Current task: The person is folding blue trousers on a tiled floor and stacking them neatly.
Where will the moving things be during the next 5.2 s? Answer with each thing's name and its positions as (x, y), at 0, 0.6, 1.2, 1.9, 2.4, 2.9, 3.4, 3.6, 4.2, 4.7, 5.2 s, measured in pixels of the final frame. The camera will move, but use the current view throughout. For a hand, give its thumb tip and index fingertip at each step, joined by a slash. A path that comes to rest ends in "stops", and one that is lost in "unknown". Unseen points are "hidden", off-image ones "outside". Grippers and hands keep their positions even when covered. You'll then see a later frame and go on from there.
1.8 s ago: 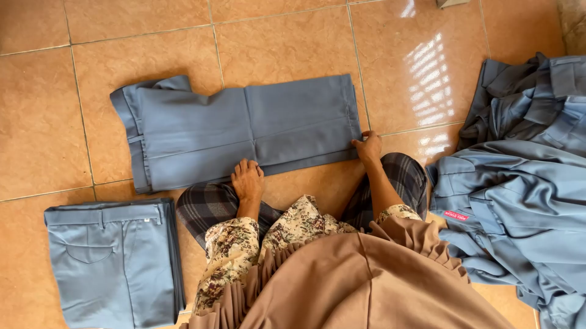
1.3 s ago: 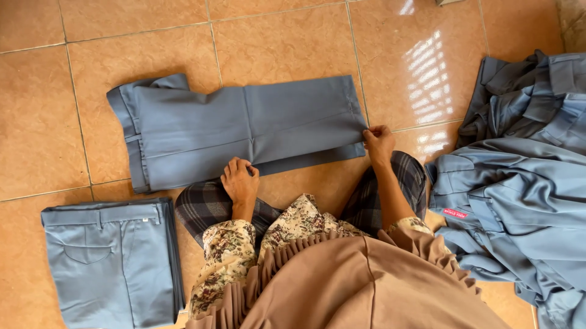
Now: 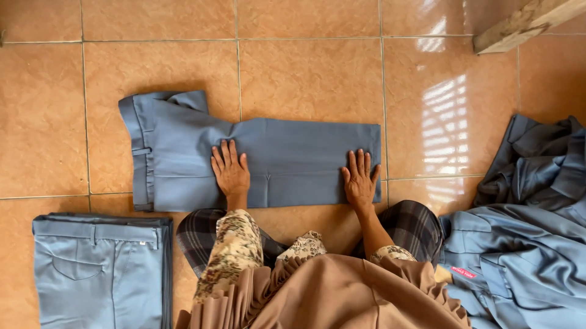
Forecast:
blue trousers with pointed pocket flap: (249, 160) (240, 157) (240, 157) (250, 159) (313, 169) (269, 163) (264, 157) (264, 165) (264, 165) (264, 165) (271, 159)
left hand: (244, 155)/(232, 141) (260, 134)/(255, 116) (265, 164)/(256, 149) (275, 172)/(265, 162) (380, 184)/(374, 168) (276, 148)/(289, 154) (276, 172)/(267, 161) (301, 165)/(300, 150) (306, 155)/(299, 136) (282, 157)/(272, 140) (296, 196)/(284, 178)
right hand: (343, 169)/(351, 152) (345, 142)/(351, 125) (354, 161)/(364, 146) (367, 156)/(372, 151) (484, 162)/(485, 141) (309, 162)/(322, 137) (351, 160)/(356, 152) (335, 157)/(340, 142) (359, 152)/(372, 135) (384, 145)/(391, 133) (379, 173)/(383, 174)

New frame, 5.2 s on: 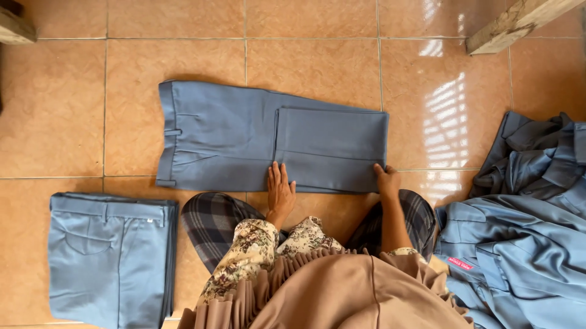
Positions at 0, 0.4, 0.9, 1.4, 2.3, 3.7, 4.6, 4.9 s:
blue trousers with pointed pocket flap: (271, 142) (310, 142) (324, 144) (315, 148) (317, 147) (317, 147) (316, 153) (321, 159)
left hand: (294, 182)/(283, 164) (327, 184)/(320, 165) (291, 149)/(305, 150) (270, 169)/(262, 164) (283, 153)/(278, 137) (282, 152)/(279, 136) (280, 177)/(262, 165) (288, 183)/(270, 179)
right hand: (375, 165)/(380, 167) (423, 152)/(422, 158) (318, 156)/(326, 149) (334, 173)/(333, 168) (330, 149)/(341, 132) (371, 109)/(377, 104) (349, 180)/(365, 163) (326, 218)/(343, 181)

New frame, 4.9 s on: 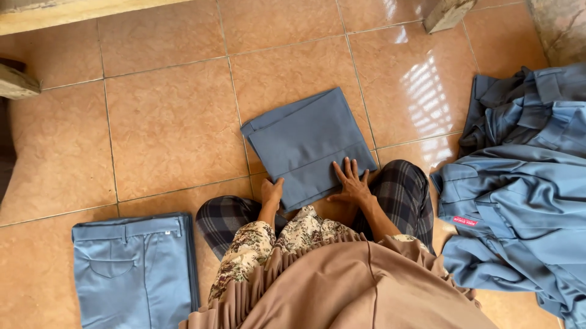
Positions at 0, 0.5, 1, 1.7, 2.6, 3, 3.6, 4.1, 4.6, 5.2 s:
blue trousers with pointed pocket flap: (309, 147) (265, 154) (312, 141) (293, 160) (128, 304) (128, 310) (118, 313) stops
left hand: (283, 177)/(266, 179) (272, 147)/(248, 149) (284, 185)/(286, 195) (277, 191)/(268, 186) outside outside (117, 306)/(88, 315) (184, 229)/(161, 225) (270, 180)/(258, 167) (412, 193)/(417, 175)
right hand: (326, 200)/(334, 162) (304, 186)/(306, 192) (328, 176)/(321, 179) (356, 157)/(356, 160) (157, 261)/(155, 240) (159, 261)/(152, 246) (144, 276)/(126, 261) (210, 215)/(200, 195) (293, 179)/(297, 157) (440, 197)/(460, 184)

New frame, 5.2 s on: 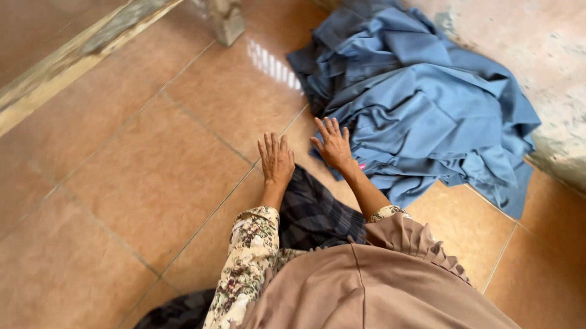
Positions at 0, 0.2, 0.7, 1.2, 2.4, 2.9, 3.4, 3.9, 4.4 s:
blue trousers with pink label: (417, 119) (417, 119) (408, 118) (380, 120) (354, 126) (347, 152) (339, 153) (338, 151) (318, 146)
left hand: (291, 151)/(284, 135) (316, 153)/(311, 137) (322, 164)/(300, 140) (272, 132)/(271, 131) (218, 138)/(221, 140) (235, 182)/(213, 192) (249, 192)/(253, 171) (275, 208)/(282, 193) (218, 201)/(191, 199)
right hand: (311, 139)/(316, 119) (343, 143)/(347, 116) (343, 116)/(347, 110) (335, 63)/(341, 45) (268, 114)/(270, 108) (245, 188)/(241, 187) (258, 130)/(249, 129) (242, 130)/(241, 133) (210, 152)/(214, 141)

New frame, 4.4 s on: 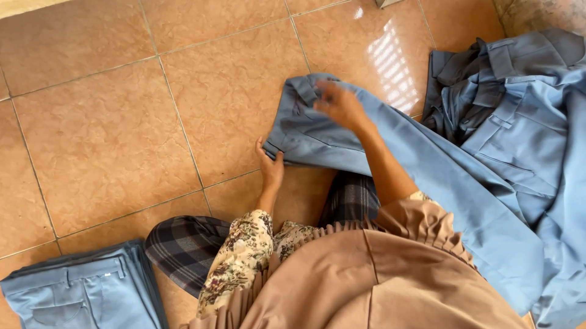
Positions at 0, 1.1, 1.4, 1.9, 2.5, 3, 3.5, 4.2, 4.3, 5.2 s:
blue trousers with pink label: (417, 164) (359, 153) (355, 149) (363, 142) (268, 139) (260, 142) (229, 139) (196, 152) (191, 153) (185, 168)
left hand: (282, 152)/(261, 137) (252, 123)/(240, 131) (218, 130)/(213, 133) (254, 141)/(254, 152) (136, 181)/(142, 195) (232, 163)/(247, 171) (169, 167)/(182, 158) (185, 152)/(179, 140) (201, 135)/(200, 125) (163, 156)/(158, 149)
right hand: (313, 107)/(322, 98) (296, 188)/(277, 175) (294, 180)/(277, 166) (288, 160)/(275, 147) (294, 169)/(280, 157) (293, 165)/(282, 157) (300, 174)/(284, 155) (322, 141)/(337, 133) (319, 142)/(334, 135) (313, 186)/(312, 184)

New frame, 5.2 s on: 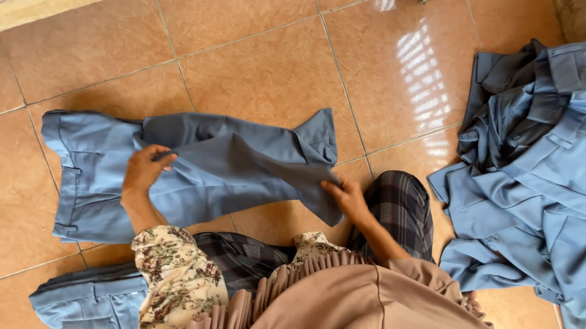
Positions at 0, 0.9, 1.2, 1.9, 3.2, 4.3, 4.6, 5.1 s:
blue trousers with pink label: (197, 169) (194, 160) (202, 156) (211, 150) (204, 153) (254, 157) (242, 157) (266, 147)
left hand: (176, 159)/(171, 152) (259, 128)/(264, 97) (261, 138)/(262, 127) (210, 163)/(211, 159) (258, 166)/(259, 167) (278, 111)/(274, 109) (271, 101)/(266, 96) (336, 171)/(331, 155)
right hand: (322, 184)/(321, 183) (325, 142)/(328, 138) (350, 120)/(353, 121) (350, 122)/(353, 110) (343, 137)/(350, 135) (442, 115)/(444, 113) (440, 119)/(441, 116) (461, 79)/(458, 68)

